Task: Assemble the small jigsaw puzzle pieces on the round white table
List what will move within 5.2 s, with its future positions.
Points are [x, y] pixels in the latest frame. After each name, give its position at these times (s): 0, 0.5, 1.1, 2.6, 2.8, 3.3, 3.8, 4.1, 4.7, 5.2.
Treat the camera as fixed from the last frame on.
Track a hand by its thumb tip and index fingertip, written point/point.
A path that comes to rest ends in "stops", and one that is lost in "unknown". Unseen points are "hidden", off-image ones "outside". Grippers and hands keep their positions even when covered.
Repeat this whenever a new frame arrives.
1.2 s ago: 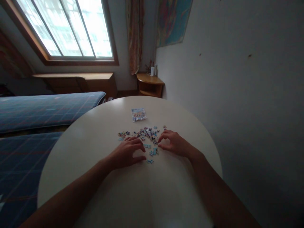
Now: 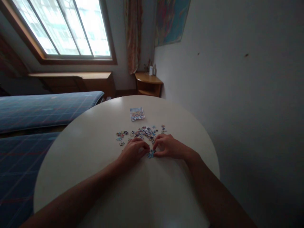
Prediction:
light blue puzzle piece: [149, 155] [149, 155] [137, 161] stops
short strip of blue puzzle pieces: [146, 146] [146, 146] [146, 146] [146, 146] [146, 147] [146, 150] [147, 152] [147, 152] [147, 152] [145, 150]
left hand: [148, 149]/[148, 151] [148, 149]/[149, 151] [134, 149]/[136, 149] [144, 148]/[146, 145] [144, 149]/[145, 147] [144, 152]/[146, 153] [144, 154]/[145, 156] [145, 154]/[146, 155] [145, 153]/[146, 152] [143, 149]/[143, 148]
right hand: [154, 155]/[153, 151] [154, 155]/[154, 152] [154, 152]/[155, 149] [150, 148]/[149, 147] [150, 148]/[149, 147] [155, 155]/[155, 148] [155, 156]/[155, 150] [155, 156]/[155, 150] [156, 156]/[155, 150] [156, 149]/[156, 146]

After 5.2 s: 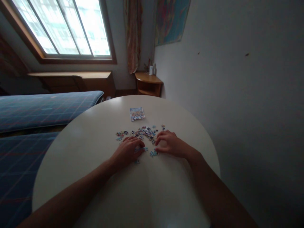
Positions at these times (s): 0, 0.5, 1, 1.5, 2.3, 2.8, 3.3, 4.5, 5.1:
pale blue puzzle piece: hidden hidden hidden hidden hidden hidden [120, 136] [121, 137] [139, 145]
left hand: [143, 149]/[143, 148] [137, 144]/[141, 141] [133, 140]/[135, 137] [131, 139]/[133, 134] [128, 134]/[129, 132] [126, 129]/[126, 131] [119, 131]/[119, 131] [120, 139]/[120, 138] [138, 144]/[139, 146]
right hand: [156, 149]/[156, 146] [155, 141]/[151, 137] [161, 136]/[158, 133] [161, 133]/[156, 128] [157, 137]/[156, 135] [162, 134]/[161, 134] [161, 134]/[160, 134] [159, 135]/[158, 134] [147, 153]/[144, 154]

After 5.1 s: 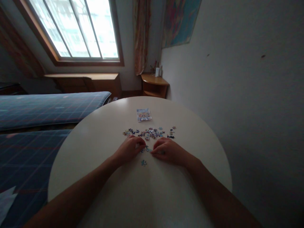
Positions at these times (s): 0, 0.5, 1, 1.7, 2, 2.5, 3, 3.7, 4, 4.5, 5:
pale blue puzzle piece: [145, 146] [144, 148] [145, 149] [142, 151] [143, 152] [143, 153] [141, 153] [142, 152] stops
blue puzzle piece: hidden hidden hidden hidden hidden hidden hidden [145, 155] [147, 153] [150, 156] [152, 159]
left hand: [144, 145]/[145, 147] [142, 146]/[143, 147] [143, 148]/[145, 149] [139, 153]/[139, 151] [140, 154]/[140, 152] [141, 156]/[141, 153] [142, 149]/[142, 150] [139, 151]/[139, 150] [139, 152]/[139, 151] [141, 152]/[140, 151] [142, 153]/[141, 151]
right hand: [153, 155]/[150, 156] [153, 154]/[152, 151] [156, 150]/[153, 150] [149, 152]/[148, 149] [148, 152]/[147, 149] [146, 151]/[145, 151] [143, 154]/[144, 152] [147, 155]/[145, 153] [150, 152]/[147, 151] [150, 161]/[150, 156] [156, 150]/[155, 148]

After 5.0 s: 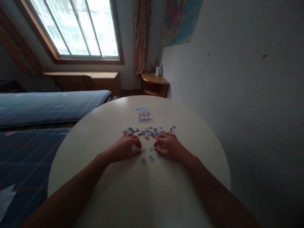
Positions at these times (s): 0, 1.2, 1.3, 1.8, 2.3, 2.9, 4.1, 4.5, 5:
left hand: [142, 152]/[140, 150] [142, 151]/[140, 150] [142, 150]/[140, 149] [142, 150]/[141, 149] [141, 149]/[139, 147] [142, 145]/[141, 145] [127, 139]/[126, 141] [135, 151]/[134, 147] [138, 148]/[139, 148]
right hand: [155, 149]/[155, 147] [161, 152]/[161, 148] [162, 151]/[162, 148] [162, 148]/[162, 147] [161, 152]/[161, 147] [157, 153]/[155, 148] [162, 145]/[160, 142] [162, 145]/[160, 141] [158, 147]/[156, 144]

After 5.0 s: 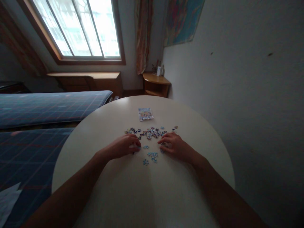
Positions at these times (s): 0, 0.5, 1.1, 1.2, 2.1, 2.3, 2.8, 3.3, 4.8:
light blue puzzle piece: [146, 162] [146, 162] [146, 162] [146, 162] [146, 162] [146, 162] [144, 157] [144, 157] [145, 149]
right hand: [160, 147]/[158, 145] [149, 155]/[146, 148] [149, 159]/[144, 149] [149, 159]/[144, 149] [162, 147]/[163, 146] [152, 163]/[152, 156] [147, 160]/[143, 155] [145, 161]/[144, 153] [147, 153]/[147, 152]

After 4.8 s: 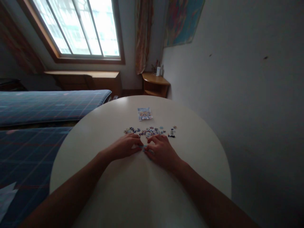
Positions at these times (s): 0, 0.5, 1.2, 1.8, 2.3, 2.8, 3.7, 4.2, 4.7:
blue puzzle piece: [152, 159] [152, 159] [152, 159] [152, 159] [152, 159] [151, 159] [149, 157] [148, 155] [147, 155]
left hand: [141, 149]/[142, 148] [144, 152]/[146, 147] [144, 152]/[146, 148] [144, 152]/[145, 148] [144, 152]/[144, 148] [142, 152]/[142, 148] [142, 156]/[143, 150] [144, 160]/[144, 154] [144, 160]/[145, 154]
right hand: [145, 152]/[145, 151] [154, 155]/[155, 151] [155, 151]/[153, 149] [153, 148]/[151, 147] [154, 148]/[151, 147] [153, 162]/[154, 155] [153, 159]/[148, 157] [149, 159]/[149, 153] [149, 157]/[148, 152]

